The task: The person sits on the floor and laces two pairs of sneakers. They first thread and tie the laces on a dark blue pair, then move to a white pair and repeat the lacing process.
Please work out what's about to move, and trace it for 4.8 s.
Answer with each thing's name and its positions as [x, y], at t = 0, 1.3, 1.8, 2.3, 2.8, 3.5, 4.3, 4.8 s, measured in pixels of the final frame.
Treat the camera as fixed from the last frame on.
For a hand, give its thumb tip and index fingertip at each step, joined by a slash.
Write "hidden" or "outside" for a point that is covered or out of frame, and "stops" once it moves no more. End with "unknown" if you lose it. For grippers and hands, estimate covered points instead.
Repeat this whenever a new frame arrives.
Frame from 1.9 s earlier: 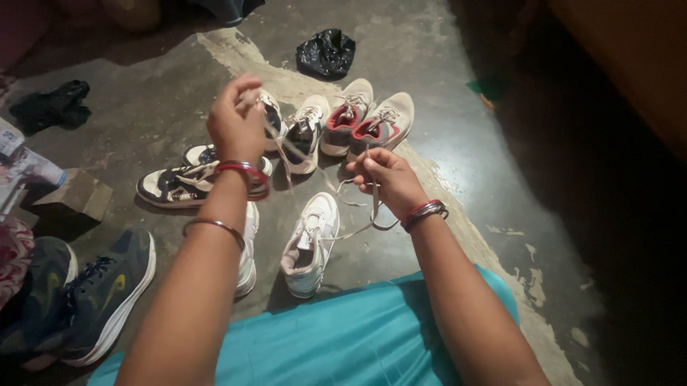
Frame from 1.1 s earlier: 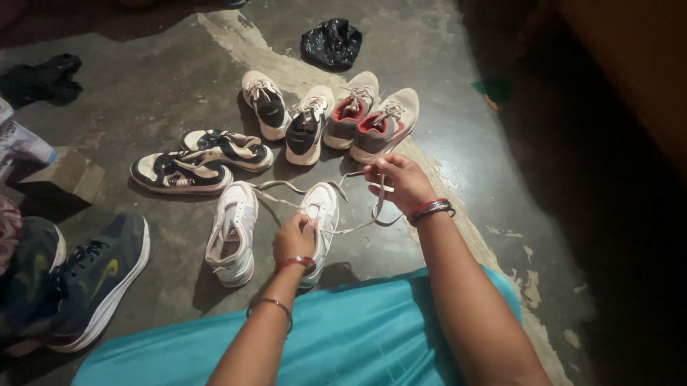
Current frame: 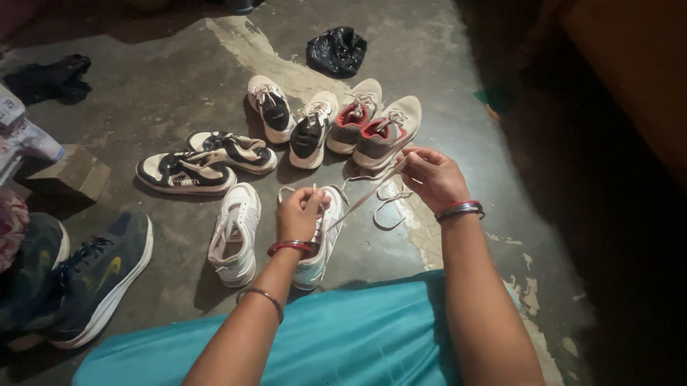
off-white shoelace: [356, 204] [363, 206] [368, 210] [364, 222] [393, 203] [306, 230] [344, 238] [358, 238]
left hand: [319, 192]/[323, 194] [319, 178]/[324, 181] [323, 181]/[328, 182] [365, 210]/[370, 210] [317, 231]/[319, 230] [279, 223]/[283, 218] [325, 221]/[288, 182] [320, 238]/[304, 207]
right hand: [412, 154]/[406, 151] [408, 166]/[404, 166] [419, 166]/[416, 167] [379, 171]/[363, 186] [502, 143]/[504, 136] [335, 231]/[329, 236] [327, 211]/[319, 212] [363, 174]/[362, 173]

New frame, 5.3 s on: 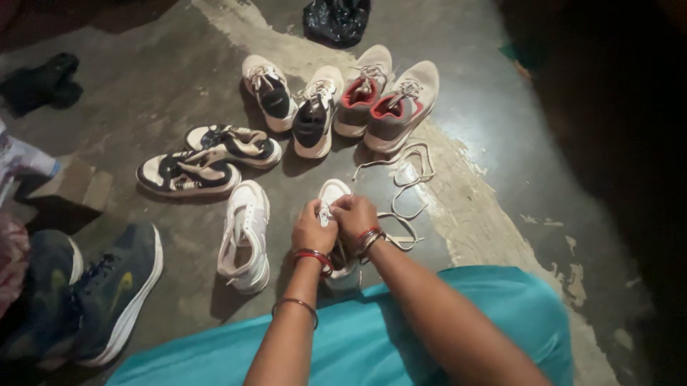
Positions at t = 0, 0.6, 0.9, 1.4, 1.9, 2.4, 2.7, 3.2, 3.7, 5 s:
off-white shoelace: [393, 227] [393, 227] [389, 229] [390, 230] [391, 229] [391, 225] [348, 220] [377, 231] [324, 209] [409, 168]
left hand: [332, 218]/[319, 199] [311, 216]/[314, 201] [309, 217]/[314, 207] [316, 221]/[317, 209] [319, 221]/[318, 209] [316, 201]/[312, 199] [306, 192]/[304, 190] [315, 209]/[312, 209] [312, 196]/[311, 191] [302, 227]/[307, 215]
right hand: [334, 208]/[336, 208] [332, 215]/[334, 213] [328, 212]/[329, 212] [328, 214]/[329, 212] [328, 210]/[338, 203] [331, 203]/[335, 195] [336, 199]/[331, 191] [371, 180]/[368, 172] [326, 214]/[315, 203] [600, 82]/[587, 87]

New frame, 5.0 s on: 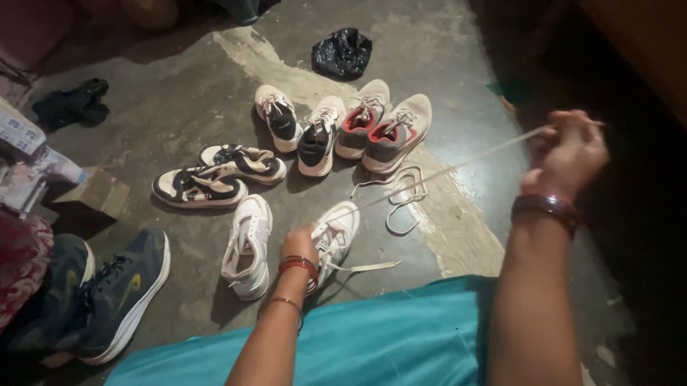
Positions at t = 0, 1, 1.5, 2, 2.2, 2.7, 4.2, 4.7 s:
white sneaker: [332, 242] [320, 253] [328, 252] stops
off-white shoelace: [413, 182] [375, 221] [378, 233] [353, 250] [350, 249] stops
left hand: [311, 236]/[316, 225] [298, 245]/[301, 231] [313, 238]/[319, 230] [323, 240]/[330, 233] [325, 240]/[331, 233] [331, 241]/[333, 233] stops
right hand: [574, 114]/[564, 118] [450, 147]/[450, 144] [400, 193]/[399, 188] [351, 237]/[353, 234] [344, 237]/[347, 236] stops

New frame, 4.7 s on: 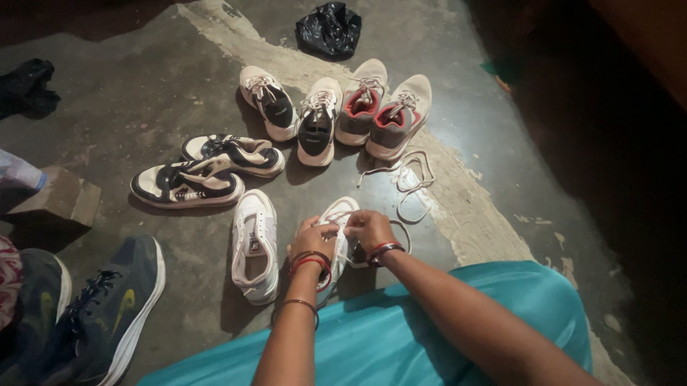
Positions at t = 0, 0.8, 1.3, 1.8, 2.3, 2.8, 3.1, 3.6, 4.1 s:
off-white shoelace: [351, 240] [351, 240] [349, 240] [350, 240] [352, 241] [350, 240] [350, 240] [348, 238] [374, 226]
left hand: [337, 240]/[337, 229] [336, 241]/[336, 232] [336, 239]/[337, 231] [336, 239]/[336, 233] [333, 238]/[335, 231] [335, 237]/[334, 233] [328, 233]/[326, 230] [326, 226]/[325, 221] [329, 250]/[325, 229]
right hand: [346, 231]/[348, 228] [345, 231]/[352, 225] [346, 232]/[352, 228] [349, 230]/[349, 226] [356, 226]/[357, 223] [350, 227]/[351, 224] [357, 222]/[355, 222] [341, 223]/[343, 214] [337, 238]/[334, 238]

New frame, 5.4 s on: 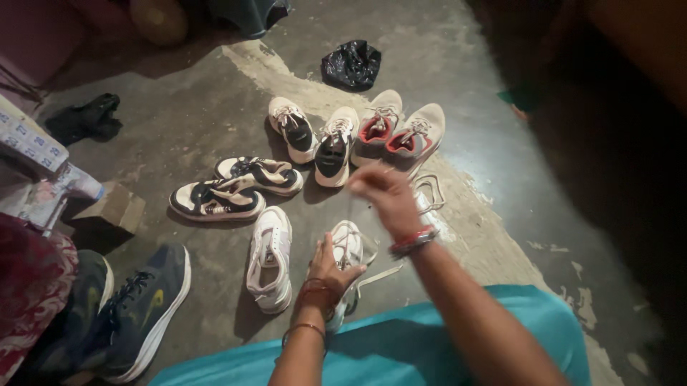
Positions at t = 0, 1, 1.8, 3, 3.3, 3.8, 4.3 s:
off-white shoelace: [357, 244] [443, 220] [387, 264] stops
left hand: [364, 270]/[324, 231] [367, 277]/[340, 236] [336, 265]/[330, 241] [328, 251]/[320, 238] [330, 254]/[325, 240] [328, 251]/[326, 240] [332, 259]/[329, 240]
right hand: [356, 189]/[354, 186] [568, 118]/[571, 120] [393, 181]/[393, 177] [337, 252]/[342, 250] [335, 250]/[343, 247] [341, 246]/[342, 236] [341, 248]/[337, 241]

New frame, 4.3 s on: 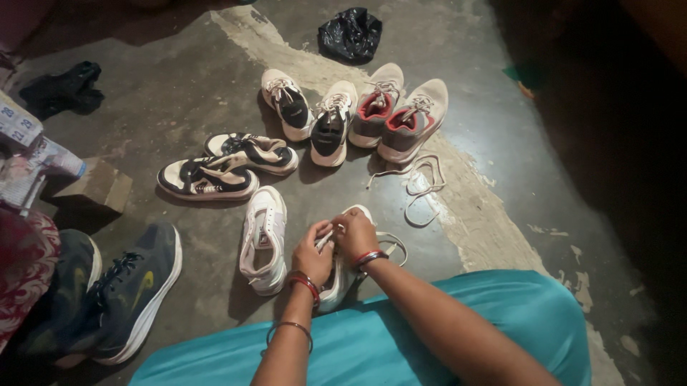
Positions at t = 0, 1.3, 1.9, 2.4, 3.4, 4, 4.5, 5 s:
off-white shoelace: [381, 244] [344, 221] [415, 192] [381, 235] [349, 241] [343, 239] stops
left hand: [329, 242]/[325, 222] [329, 240]/[326, 221] [324, 240]/[327, 229] [336, 243]/[330, 232] [342, 252]/[343, 246] stops
right hand: [338, 231]/[334, 224] [361, 160]/[360, 162] [593, 84]/[587, 93] [444, 177]/[441, 171] [356, 238]/[353, 240] [351, 243]/[347, 242] [349, 239]/[351, 233] [350, 237]/[351, 232]

